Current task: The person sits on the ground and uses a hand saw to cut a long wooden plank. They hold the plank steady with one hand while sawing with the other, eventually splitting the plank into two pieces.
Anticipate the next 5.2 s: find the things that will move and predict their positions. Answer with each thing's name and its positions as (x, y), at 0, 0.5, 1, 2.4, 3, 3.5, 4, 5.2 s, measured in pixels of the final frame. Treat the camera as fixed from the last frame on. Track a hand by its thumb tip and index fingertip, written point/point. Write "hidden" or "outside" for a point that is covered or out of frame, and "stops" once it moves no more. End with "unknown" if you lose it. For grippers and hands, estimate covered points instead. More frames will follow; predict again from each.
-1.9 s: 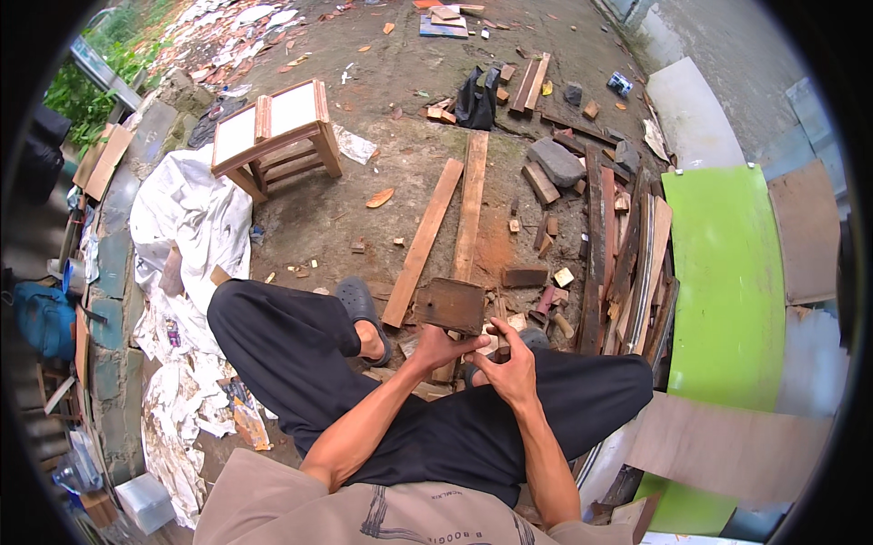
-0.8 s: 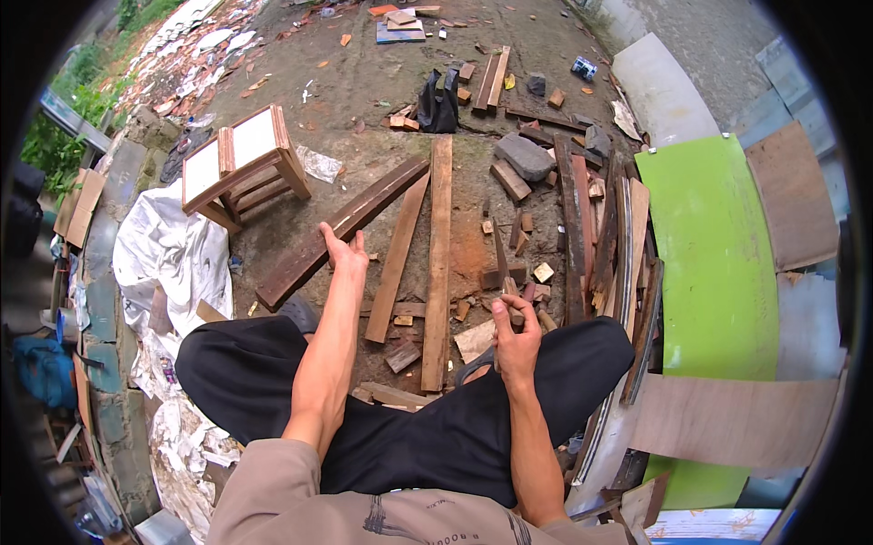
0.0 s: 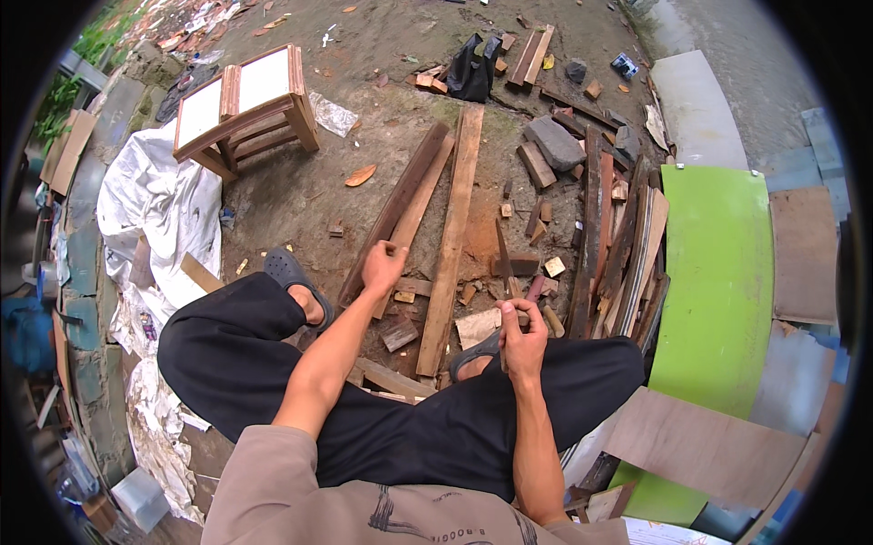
dark brown wooden plank: (394, 211) (379, 199) (381, 202) (409, 206) stops
hand saw with wooden handle: (506, 264) (503, 280) (483, 280) (495, 294) (491, 306) (489, 302) (491, 304) (493, 267)
left hand: (406, 251)/(388, 247) (357, 276)/(334, 262) (369, 288)/(342, 269) (395, 295)/(366, 262) (389, 298)/(369, 268) (387, 299)/(368, 270) (388, 300)/(371, 270) (393, 297)/(372, 282)
right hand: (506, 304)/(504, 306) (497, 319)/(500, 322) (485, 323)/(489, 324) (483, 328)/(489, 326) (480, 330)/(486, 328) (479, 332)/(485, 330) (479, 331)/(485, 329) (470, 310)/(477, 307)

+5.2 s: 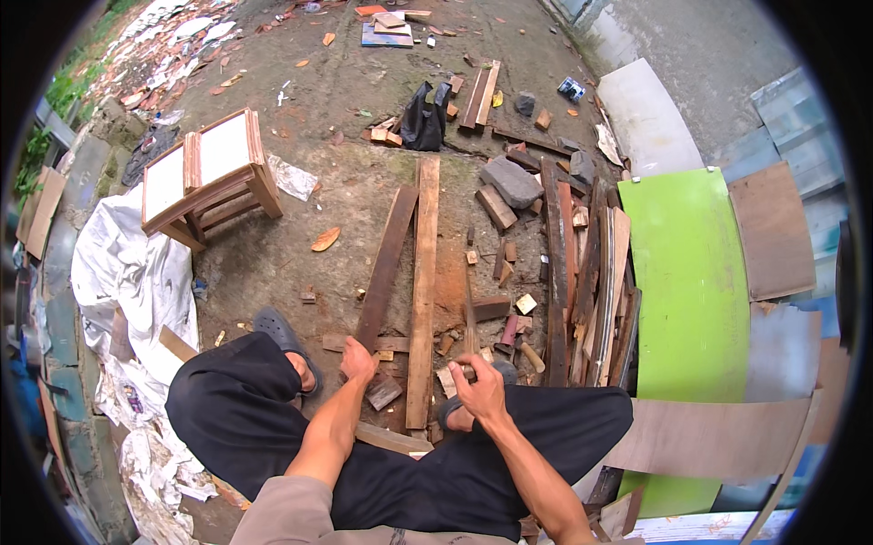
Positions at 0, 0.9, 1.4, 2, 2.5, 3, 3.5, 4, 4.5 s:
dark brown wooden plank: (385, 268) (387, 255) (383, 269) (357, 263) (351, 260) stops
long pale wooden beam: (424, 292) (423, 279) (423, 276) (427, 264) (429, 261) (431, 272) stops
hand saw with wooden handle: (469, 320) (455, 299) stops
long weathered wooden strip: (555, 268) (555, 268) (555, 268) (555, 268) (555, 268) (555, 268) (555, 268) (547, 277) (564, 294)
left hand: (375, 356)/(352, 343) (386, 305)/(362, 290) (381, 314)/(360, 275) (357, 296)/(334, 256) (364, 295)/(331, 263) (388, 350)/(375, 338) (393, 348)/(377, 347) (428, 359)/(404, 359) (421, 362)/(403, 363)
right hand: (452, 364)/(459, 360) (419, 354)/(441, 345) (402, 368)/(435, 340) (419, 346)/(448, 317) (417, 339)/(453, 311) (450, 336)/(470, 322) (534, 368)/(539, 372) (534, 392)/(557, 381) (565, 392)/(573, 385)

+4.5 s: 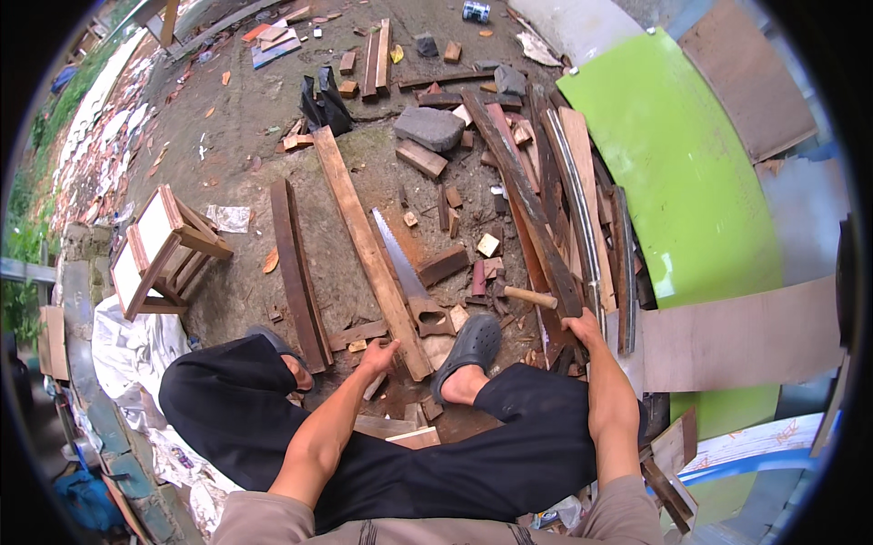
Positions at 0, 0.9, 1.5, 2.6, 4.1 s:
long weathered wooden strip: (535, 222) (414, 219) (377, 256) (410, 249) (411, 233)
long weathered wooden slat: hidden (388, 233) (343, 273) (373, 257) (317, 249)
left hand: (402, 341)/(391, 346) (403, 273)/(400, 277) (353, 294)/(367, 296) (422, 286)/(406, 290) (351, 314)/(321, 306)
right hand: (567, 329)/(578, 318) (406, 343)/(419, 333) (369, 369)/(380, 357) (442, 344)/(458, 322) (437, 333)/(452, 311)

